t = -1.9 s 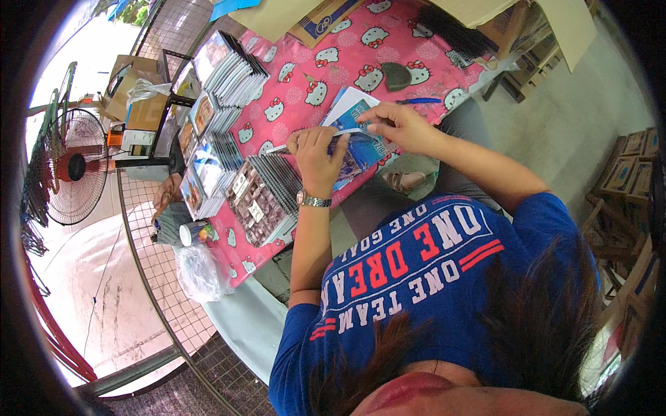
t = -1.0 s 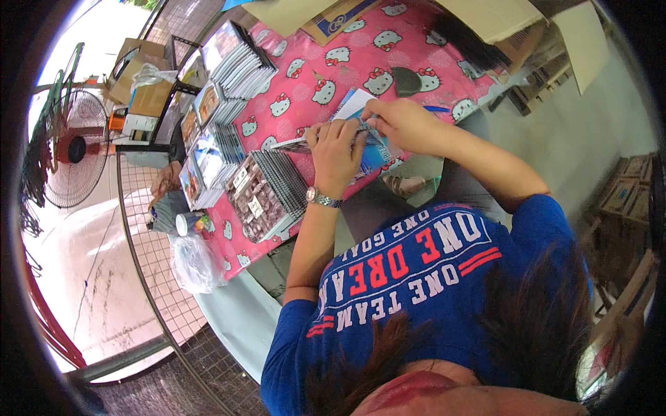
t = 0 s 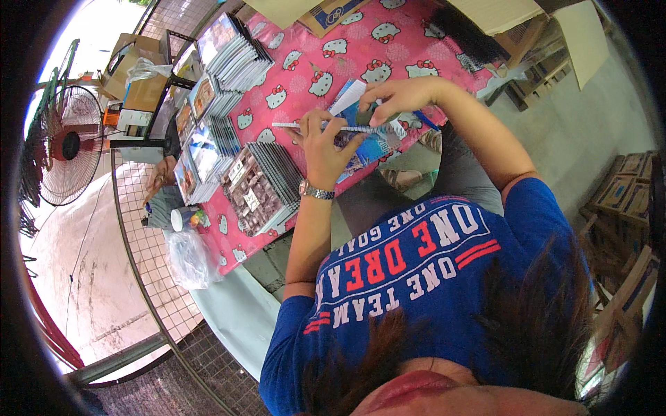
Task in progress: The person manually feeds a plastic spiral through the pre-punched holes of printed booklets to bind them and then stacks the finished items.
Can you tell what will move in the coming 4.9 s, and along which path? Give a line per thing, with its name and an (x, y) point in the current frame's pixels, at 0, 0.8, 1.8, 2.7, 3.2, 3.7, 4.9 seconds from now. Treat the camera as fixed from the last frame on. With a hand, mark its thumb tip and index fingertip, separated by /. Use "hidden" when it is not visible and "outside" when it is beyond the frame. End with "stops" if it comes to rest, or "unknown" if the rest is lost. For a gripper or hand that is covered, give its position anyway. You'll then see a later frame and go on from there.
printed booklet with blue and sepia covers: (335, 133) (335, 133) (343, 133) (348, 134) (350, 128) (331, 104) (339, 101)
dark green rubber pad: (368, 114) (356, 116) (348, 110) (324, 109) (323, 114) (402, 68) (402, 68)
blue-handled pliers: (425, 120) (425, 120) hidden hidden hidden (414, 110) (330, 153)
black plastic spiral coil: (390, 128) (380, 129) (377, 126) (364, 125) (356, 121) (312, 94) (321, 96)
left hand: (359, 139)/(343, 127) (362, 138)/(341, 126) (348, 136)/(323, 127) (327, 134)/(306, 128) (322, 130)/(306, 125) (299, 132)/(298, 132) (304, 144)/(304, 139)
right hand: (378, 113)/(361, 119) (366, 125)/(353, 122) (349, 109)/(332, 116) (322, 116)/(316, 122) (329, 121)/(326, 124) (415, 107)/(418, 79) (344, 161)/(325, 137)

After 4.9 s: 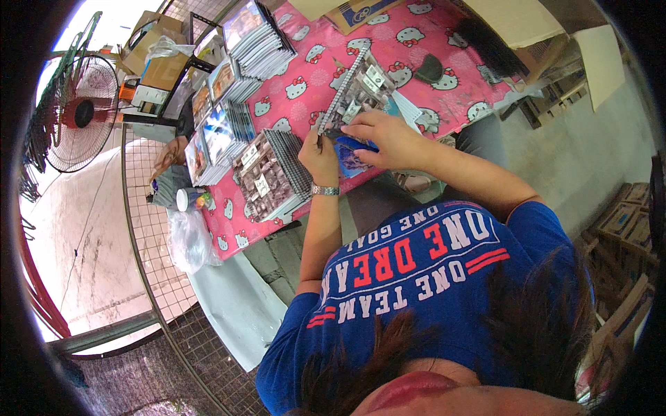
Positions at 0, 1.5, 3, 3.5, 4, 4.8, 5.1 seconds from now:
printed booklet with blue and sepia covers: (359, 96) (263, 178) stops
printed booklet with blue and sepia covers: (361, 151) (370, 130) (361, 122) (357, 128) (358, 120) (346, 124) (346, 124)
blue-handled pliers: (350, 142) (457, 101) stops
black plastic spiral coil: (342, 88) (280, 164) stops
black plastic spiral coil: hidden hidden (419, 102) (402, 111) (404, 112) stops
left hand: (321, 134)/(322, 129) (377, 167)/(370, 145) (366, 121)/(360, 103) (347, 132)/(337, 114) (327, 133)/(316, 118) (375, 120)/(365, 110) (376, 121)/(367, 113)
right hand: (360, 154)/(344, 128) (455, 61)/(454, 50) (405, 112)/(400, 103) (394, 120)/(384, 97) (381, 115)/(381, 98) (407, 109)/(392, 99) (405, 110)/(387, 102)

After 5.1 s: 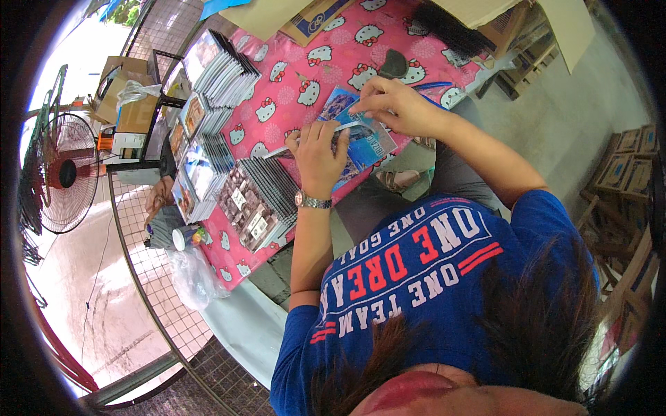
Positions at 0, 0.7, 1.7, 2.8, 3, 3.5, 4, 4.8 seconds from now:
printed booklet with blue and sepia covers: (315, 142) (313, 144) (311, 151) (327, 139) (327, 134) (334, 138) stops
dark green rubber pad: (393, 64) (393, 64) (391, 57) (354, 109) (350, 114) (348, 112) (335, 122) (317, 119)
black plastic spiral coil: (377, 120) (375, 121) (379, 131) (378, 129) (376, 127) (392, 130) (371, 131) (356, 133)
left hand: (347, 132)/(336, 126) (356, 126)/(340, 122) (351, 139)/(345, 129) (335, 138)/(315, 132) (339, 137)/(318, 130) (341, 142)/(320, 134) (340, 140)/(317, 128) (322, 143)/(300, 136)
right hand: (373, 115)/(353, 110) (371, 122)/(352, 115) (366, 87)/(362, 69) (365, 129)/(345, 113) (362, 116)/(341, 116) (359, 109)/(330, 115) (354, 130)/(332, 128) (332, 125)/(316, 123)

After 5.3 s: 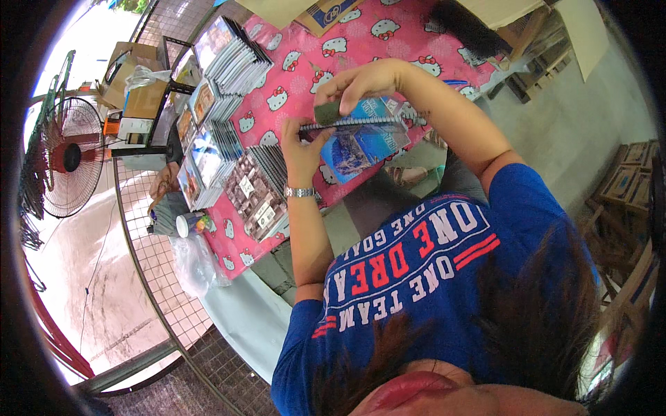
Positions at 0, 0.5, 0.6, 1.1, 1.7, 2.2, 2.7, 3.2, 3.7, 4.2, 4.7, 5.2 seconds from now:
printed booklet with blue and sepia covers: (352, 126) (355, 99) (338, 104) (341, 100) (346, 98) (298, 137) hidden hidden hidden hidden hidden hidden
printed booklet with blue and sepia covers: (362, 142) (362, 142) (362, 142) (362, 142) (362, 142) (362, 142) (362, 142) (362, 142) (362, 142) (362, 142) (354, 130) (331, 123)
dark green rubber pad: (328, 112) (403, 65) stops
blue-handled pliers: (454, 83) (454, 83) (454, 83) (436, 104) (334, 154) (369, 120) (438, 99) stops
black plastic spiral coil: (362, 121) (339, 90) (318, 97) (324, 94) (331, 96) (259, 135) hidden hidden hidden hidden hidden hidden
black plastic spiral coil: hidden hidden hidden hidden hidden hidden hidden hidden hidden hidden (430, 65) (415, 82)
left hand: (329, 130)/(309, 124) (316, 119)/(309, 116) (303, 132)/(301, 131) (313, 130)/(306, 126) (316, 139)/(309, 127) (260, 178)/(252, 172) (251, 229)/(243, 230) (278, 263)/(238, 192) unknown
right hand: (343, 115)/(321, 116) (400, 75)/(399, 49) (408, 90)/(413, 59) (437, 112)/(439, 89) (345, 154)/(332, 131) (377, 131)/(368, 112) (438, 44)/(442, 38) (456, 40)/(454, 33) (458, 37)/(456, 32) (448, 29)/(447, 20) (432, 67)/(427, 58) (376, 114)/(376, 87)

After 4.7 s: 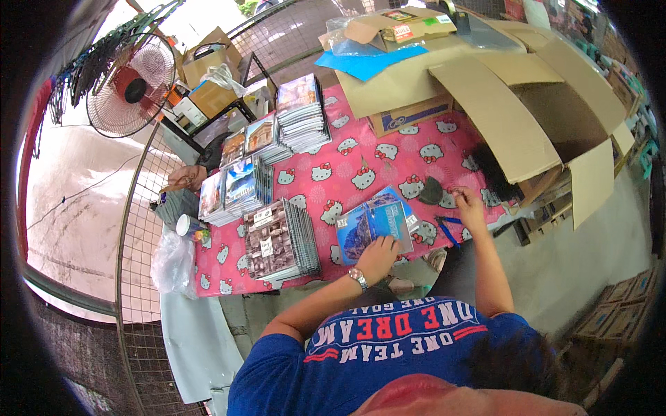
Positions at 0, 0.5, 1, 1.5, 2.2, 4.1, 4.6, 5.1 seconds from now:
printed booklet with blue and sepia covers: (375, 226) (363, 213) (368, 221) (364, 211) (365, 212) (362, 220) stops
dark green rubber pad: (431, 191) (431, 191) (431, 191) (431, 191) (431, 191) (427, 194) (402, 223) (390, 220)
black plastic spiral coil: (455, 194) (438, 205) (416, 219) (407, 210) (405, 212) (413, 228) (433, 244) (414, 240)
left hand: (392, 257)/(397, 247) (386, 208)/(387, 200) (392, 223)/(388, 213) (390, 211)/(385, 205) (391, 213)/(387, 205) (391, 229)/(377, 218) (390, 239)/(380, 226) (385, 237)/(376, 223)
right hand: (456, 197)/(455, 188) (399, 220)/(407, 199) (412, 220)/(407, 214) (408, 214)/(399, 204) (399, 215)/(402, 204) (422, 208)/(429, 186) (401, 233)/(392, 231) (393, 231)/(385, 223)

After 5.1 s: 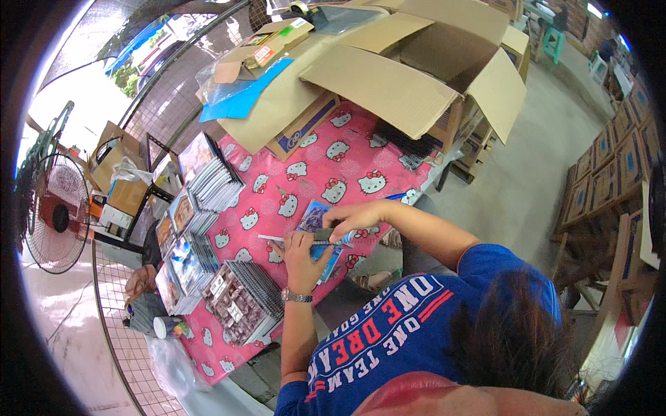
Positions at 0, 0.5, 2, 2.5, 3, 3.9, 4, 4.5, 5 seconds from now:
printed booklet with blue and sepia covers: (307, 245) (308, 244) (319, 245) (320, 245) (325, 243) (302, 222) (301, 223) (305, 218) (238, 271)
dark green rubber pad: (326, 233) (324, 231) (318, 221) (310, 226) (300, 232) (348, 193) stops
blue-handled pliers: (394, 197) (394, 197) hidden hidden hidden (378, 212) (349, 227) (303, 259) (359, 222)
black plastic spiral coil: (359, 238) (355, 243) (349, 234) (340, 237) (332, 235) (291, 211) (290, 213) (296, 213) (233, 263)
left hand: (331, 250)/(316, 241) (330, 248)/(311, 239) (323, 243)/(301, 237) (307, 247)/(288, 240) (306, 248)/(291, 242) (280, 242)/(279, 241) (283, 243)/(279, 241) (286, 254)/(278, 244) (204, 262)/(203, 258)
right hand: (333, 242)/(324, 237) (336, 241)/(323, 237) (320, 229)/(310, 226) (312, 224)/(296, 229) (310, 234)/(298, 238) (381, 226)/(376, 203) (360, 239)/(351, 214) (315, 266)/(298, 244) (363, 235)/(352, 217)

